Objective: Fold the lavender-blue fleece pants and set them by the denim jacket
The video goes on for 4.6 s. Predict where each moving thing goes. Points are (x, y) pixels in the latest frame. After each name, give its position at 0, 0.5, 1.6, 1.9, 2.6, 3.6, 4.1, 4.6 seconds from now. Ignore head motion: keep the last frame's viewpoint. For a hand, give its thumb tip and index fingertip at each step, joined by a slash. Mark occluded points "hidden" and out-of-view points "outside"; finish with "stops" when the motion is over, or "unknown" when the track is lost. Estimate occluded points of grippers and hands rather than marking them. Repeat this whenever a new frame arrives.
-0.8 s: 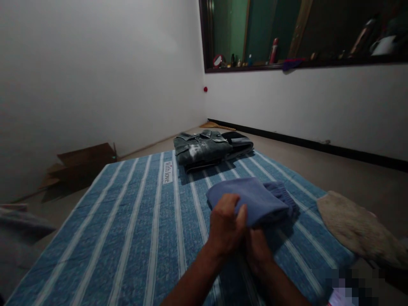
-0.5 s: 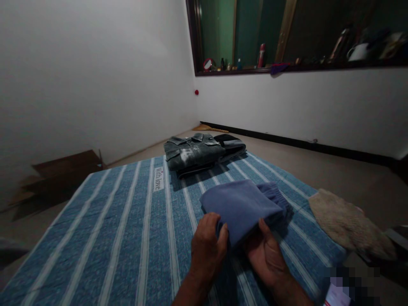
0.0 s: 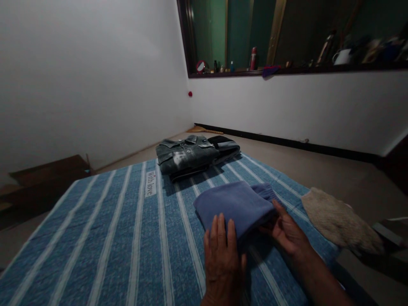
lavender-blue fleece pants: (237, 208) (243, 206) (245, 209) (243, 213) (244, 214) (244, 215) stops
left hand: (238, 249)/(233, 223) (234, 244)/(241, 225) (245, 220)/(238, 200) (252, 222)/(236, 197) unknown
right hand: (269, 202)/(266, 205) (274, 202)/(275, 196) (246, 203)/(242, 189) (246, 205)/(245, 191) (246, 206)/(246, 193) (247, 206)/(246, 193) stops

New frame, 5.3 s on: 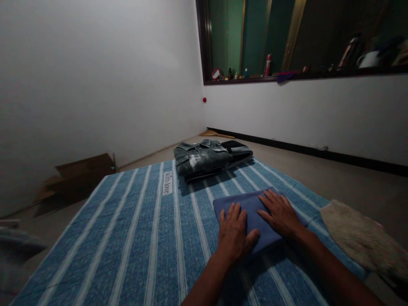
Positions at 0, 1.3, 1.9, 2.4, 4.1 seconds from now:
lavender-blue fleece pants: (255, 220) (257, 220) (257, 214) (260, 181) (254, 175)
left hand: (257, 232)/(247, 212) (232, 221)/(229, 226) (241, 220)/(234, 214) (247, 187)/(242, 186) (246, 183)/(236, 180)
right hand: (260, 211)/(259, 198) (287, 205)/(286, 195) (289, 202)/(286, 191) (282, 173)/(283, 169) (274, 168)/(275, 168)

